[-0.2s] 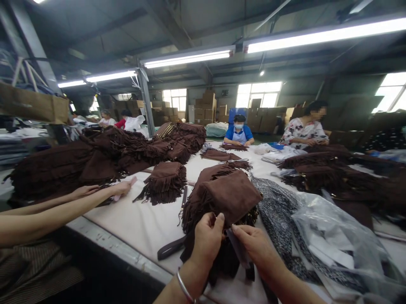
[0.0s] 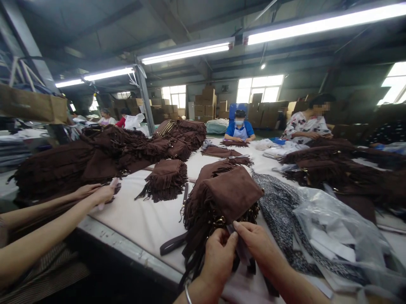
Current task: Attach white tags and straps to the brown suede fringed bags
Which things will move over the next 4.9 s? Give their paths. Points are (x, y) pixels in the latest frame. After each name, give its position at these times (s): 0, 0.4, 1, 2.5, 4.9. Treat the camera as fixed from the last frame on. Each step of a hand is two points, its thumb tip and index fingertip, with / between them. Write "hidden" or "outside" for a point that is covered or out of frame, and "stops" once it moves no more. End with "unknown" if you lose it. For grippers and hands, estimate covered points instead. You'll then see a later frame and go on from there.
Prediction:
brown suede fringed bag with wrist strap: (231, 193) (234, 196) (235, 196) (240, 203) (246, 206)
short translucent plastic sleeve: (240, 247) (246, 254) (242, 245) (237, 247) (243, 243)
left hand: (237, 232)/(235, 237) (237, 234)/(237, 241) (237, 239)/(243, 244) (239, 239)/(236, 252) (244, 240)/(244, 252)
right hand: (234, 223)/(234, 238) (240, 227)/(239, 235) (240, 232)/(240, 243) (244, 240)/(233, 239) (330, 289)/(338, 299)

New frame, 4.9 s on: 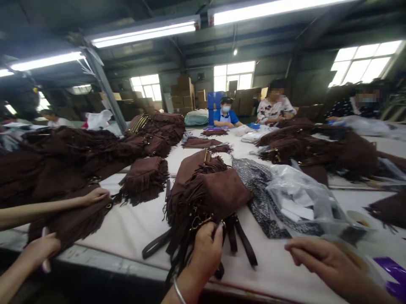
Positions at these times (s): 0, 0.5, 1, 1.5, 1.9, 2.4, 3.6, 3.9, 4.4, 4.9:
brown suede fringed bag with wrist strap: (222, 193) (222, 196) (221, 196) (225, 197) (225, 198) (223, 200) (222, 200) (224, 201) (225, 198) (206, 162)
short translucent plastic sleeve: (221, 230) (223, 232) (224, 230) (222, 236) (223, 238) (222, 237) (226, 237) (233, 254) (240, 241) (216, 197)
left hand: (222, 226)/(222, 237) (218, 235)/(222, 239) (216, 238)/(219, 233) (222, 233)/(222, 242) (222, 236)/(223, 247) (219, 238)/(223, 250) (223, 239)/(227, 254) (217, 242)/(219, 247) (225, 242)/(224, 240) (193, 230)/(179, 206)
right hand: (294, 251)/(300, 257) (221, 231)/(229, 242) (222, 231)/(229, 242) (226, 238)/(225, 249) (224, 238)/(224, 246) (225, 237)/(225, 241) (224, 232)/(220, 243) (222, 233)/(221, 242) (236, 209)/(232, 213) (219, 162)/(220, 149)

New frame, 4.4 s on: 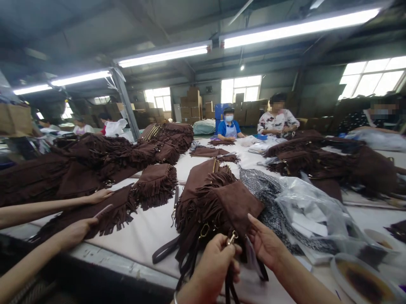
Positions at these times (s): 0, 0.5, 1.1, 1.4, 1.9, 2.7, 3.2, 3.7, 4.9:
brown suede fringed bag with wrist strap: (235, 205) (220, 169) (209, 178) (213, 175) (213, 175) (211, 176) (203, 179) (202, 179) (208, 179)
short translucent plastic sleeve: (250, 252) (226, 203) (232, 200) stops
long translucent plastic sleeve: hidden hidden hidden hidden hidden (262, 255) (238, 263) (234, 255) (255, 285)
left hand: (236, 247)/(235, 246) (209, 230)/(194, 209) (227, 230)/(229, 234) (237, 231)/(236, 233) (237, 227)/(231, 229) (244, 235)/(241, 228) (233, 238)/(233, 229) (231, 236)/(229, 240) (231, 228)/(231, 234)
right hand: (246, 216)/(242, 220) (232, 170)/(232, 158) (234, 227)/(235, 235) (246, 254)/(247, 272) (287, 227)/(284, 232) (258, 247)/(268, 261) (230, 240)/(240, 251) unknown

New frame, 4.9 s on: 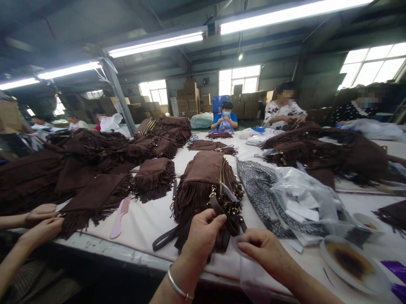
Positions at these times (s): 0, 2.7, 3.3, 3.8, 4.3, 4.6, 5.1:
long translucent plastic sleeve: (247, 266) (233, 227) (236, 231) (221, 208) (218, 211) (217, 226) (222, 223)
left hand: (225, 216)/(226, 222) (223, 205)/(224, 205) (222, 197)/(223, 200) unknown
right hand: (239, 246)/(246, 255) (231, 211)/(233, 224) (224, 198)/(220, 207) (222, 197)/(218, 193) (217, 193)/(215, 195) (223, 204)/(218, 211) (221, 228)/(219, 235)

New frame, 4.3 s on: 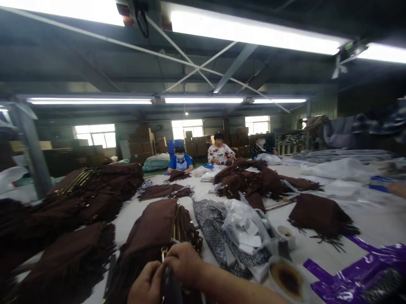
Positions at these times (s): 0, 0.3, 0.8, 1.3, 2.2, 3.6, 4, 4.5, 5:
brown suede fringed bag with wrist strap: (152, 228) (148, 234) (147, 233) (148, 235) (145, 235) (143, 238) stops
long translucent plastic sleeve: (170, 287) outside outside outside (166, 299) outside outside outside outside
left hand: (163, 266)/(165, 273) (157, 269)/(161, 274) (161, 256)/(163, 270) (167, 252)/(167, 259) (152, 253)/(153, 260) (147, 289)/(158, 301) (155, 300)/outside (146, 293)/outside (158, 275)/(166, 290)
right hand: (168, 259)/(166, 264) (174, 274)/(171, 287) outside outside (165, 281)/(163, 303) (172, 249)/(171, 251) (152, 294)/(155, 297) (157, 257)/(149, 259) (159, 261)/(149, 265)

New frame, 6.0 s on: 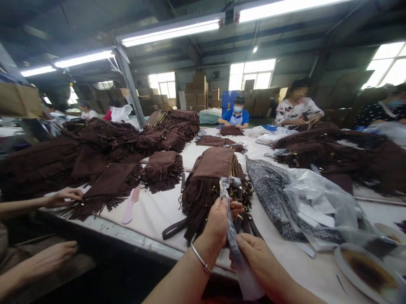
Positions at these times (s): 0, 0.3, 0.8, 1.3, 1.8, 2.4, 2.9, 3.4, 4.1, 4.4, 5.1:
long translucent plastic sleeve: (233, 241) (235, 234) (241, 236) (241, 234) (239, 231) (237, 219) (237, 218) (239, 236) (210, 239) (205, 251) (202, 261)
left hand: (227, 196)/(230, 201) (227, 196)/(230, 201) (238, 198)/(241, 200) (235, 197)/(238, 197) (234, 197)/(238, 197) (234, 198)/(237, 202) (225, 187)/(222, 199) (226, 185)/(225, 195) (224, 205)/(222, 211) (221, 209)/(219, 216) (217, 211)/(220, 219)
right hand: (233, 235)/(231, 251) (234, 226)/(231, 241) (238, 218)/(236, 234) (238, 221)/(238, 227) (236, 220)/(238, 227) (236, 210)/(239, 218) (236, 213)/(238, 219) (235, 223)/(237, 228) (230, 204)/(220, 202) (219, 209)/(216, 209) (216, 213)/(219, 214)

